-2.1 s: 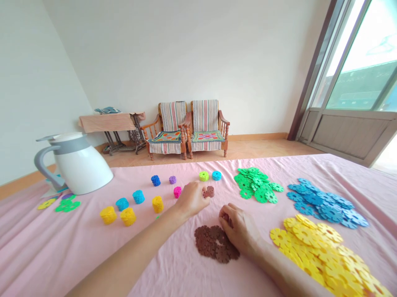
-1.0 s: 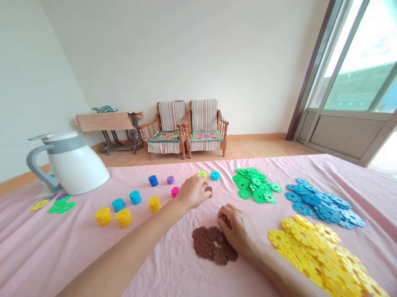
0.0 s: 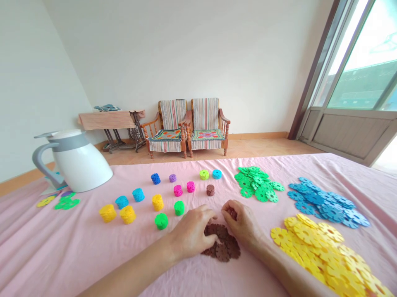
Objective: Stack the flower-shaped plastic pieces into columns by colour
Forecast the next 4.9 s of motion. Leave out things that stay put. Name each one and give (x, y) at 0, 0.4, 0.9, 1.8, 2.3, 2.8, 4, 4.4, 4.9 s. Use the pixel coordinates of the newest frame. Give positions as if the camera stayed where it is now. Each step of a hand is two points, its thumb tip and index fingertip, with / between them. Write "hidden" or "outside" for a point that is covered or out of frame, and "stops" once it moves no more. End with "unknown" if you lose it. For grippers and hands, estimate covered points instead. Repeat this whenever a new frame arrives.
brown flower-shaped piece: hidden hidden (218, 228) (210, 186) (210, 187) (210, 187) hidden hidden hidden
brown flower-shaped piece: hidden hidden hidden hidden (201, 235) (201, 239) (208, 187) stops
small bunch of brown flower-shaped pieces: (232, 213) (241, 207) (240, 207) (237, 208) stops
left hand: (214, 237)/(218, 228) (219, 240)/(225, 234) (218, 231)/(223, 231) (212, 191)/(212, 190) (206, 220)/(211, 217) (200, 251)/(213, 244) (208, 190)/(210, 188) (211, 191)/(212, 188) (211, 191)/(213, 187)
right hand: (226, 212)/(223, 217) (229, 201)/(230, 207) (228, 203)/(228, 208) (229, 207)/(227, 210) stops

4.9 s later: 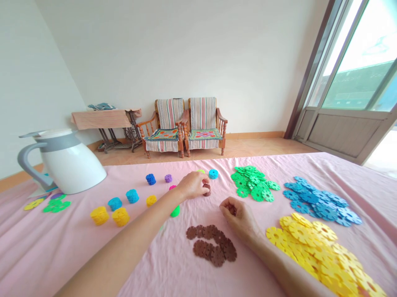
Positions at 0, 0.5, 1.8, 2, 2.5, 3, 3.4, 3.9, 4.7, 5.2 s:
brown flower-shaped piece: (192, 233) (192, 233) (203, 181) (205, 185) (206, 185) (206, 187) (206, 187) (206, 187) (206, 187) hidden
brown flower-shaped piece: (200, 231) (200, 231) (200, 231) (200, 231) (200, 231) (200, 231) (200, 231) (199, 231) (198, 226) (204, 184)
left hand: (207, 191)/(209, 187) (199, 213)/(204, 213) (205, 191)/(207, 186) (205, 190)/(207, 186) (207, 192)/(208, 188) (203, 210)/(206, 207) (197, 239)/(204, 233) (194, 238)/(200, 234) (196, 233)/(200, 227) (205, 190)/(208, 187)

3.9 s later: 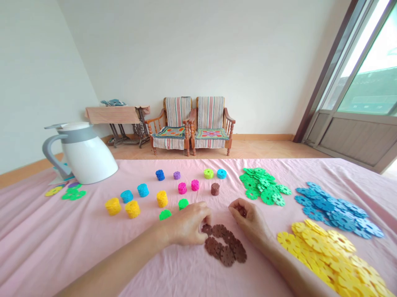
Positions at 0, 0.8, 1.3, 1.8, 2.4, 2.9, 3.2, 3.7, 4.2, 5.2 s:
brown flower-shaped piece: (207, 229) (207, 224) (213, 183) (214, 181) (215, 186) (215, 186) hidden hidden hidden hidden
brown flower-shaped piece: hidden (218, 230) (218, 230) (218, 230) (218, 230) (217, 228) (216, 197) (215, 184) (215, 184) hidden
brown flower-shaped piece: hidden hidden hidden hidden hidden hidden (221, 231) (221, 231) (221, 231) (216, 196)
left hand: (203, 235)/(210, 232) (205, 231)/(209, 225) (214, 189)/(217, 186) (215, 189)/(218, 187) (215, 218)/(220, 212) (217, 237)/(218, 232) (214, 203)/(220, 200) (216, 190)/(219, 187) (217, 189)/(219, 184) (215, 203)/(218, 199)

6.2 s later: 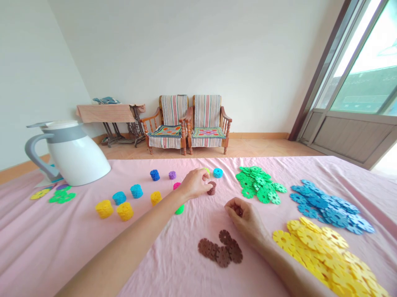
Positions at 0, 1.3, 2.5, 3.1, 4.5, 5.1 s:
brown flower-shaped piece: hidden hidden hidden hidden (231, 224) (211, 183)
left hand: (210, 186)/(210, 181) (207, 206)/(200, 181) unknown
right hand: (230, 210)/(227, 213) (226, 199)/(220, 199) (223, 195)/(218, 196) (223, 196)/(217, 194) (234, 229)/(233, 228) (213, 185)/(211, 178)

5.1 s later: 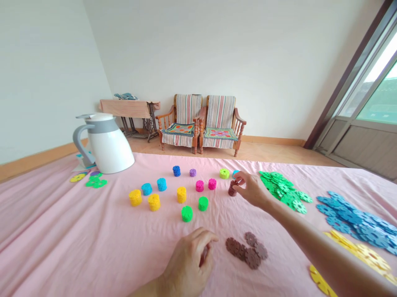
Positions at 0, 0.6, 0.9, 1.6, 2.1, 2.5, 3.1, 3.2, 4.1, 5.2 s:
brown flower-shaped piece: (261, 251) (261, 251) (261, 251) (261, 251) (261, 249) (254, 218) (235, 183) (235, 183) (234, 183) hidden
brown flower-shaped piece: (251, 238) (251, 238) (251, 238) (251, 238) (251, 238) (251, 238) (251, 238) (251, 238) (253, 240) (235, 182)
right hand: (236, 185)/(233, 179) (243, 184)/(240, 179) (248, 192)/(241, 190) (257, 217)/(251, 218) (271, 257)/(264, 253) (258, 224)/(254, 220) (236, 186)/(234, 183) (236, 186)/(234, 183) (267, 249)/(252, 244) (236, 185)/(236, 182)

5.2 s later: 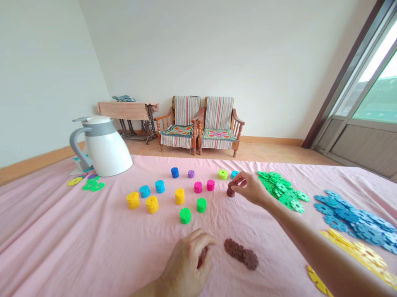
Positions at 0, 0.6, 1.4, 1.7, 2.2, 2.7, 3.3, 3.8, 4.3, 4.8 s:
brown flower-shaped piece: (251, 259) (251, 259) (251, 257) (246, 222) (233, 182) (233, 183) (233, 183) (233, 183) (233, 183) hidden
brown flower-shaped piece: (230, 246) (230, 246) (230, 246) (230, 246) (230, 246) (230, 246) (230, 246) (230, 246) (229, 242) (233, 183)
right hand: (234, 186)/(234, 183) (233, 185)/(234, 182) (260, 267)/(251, 261) (251, 229)/(246, 226) (234, 184)/(234, 182) (236, 183)/(237, 182) (239, 259)/(233, 254) (239, 256)/(233, 249) (237, 246)/(233, 242) (236, 184)/(237, 182)

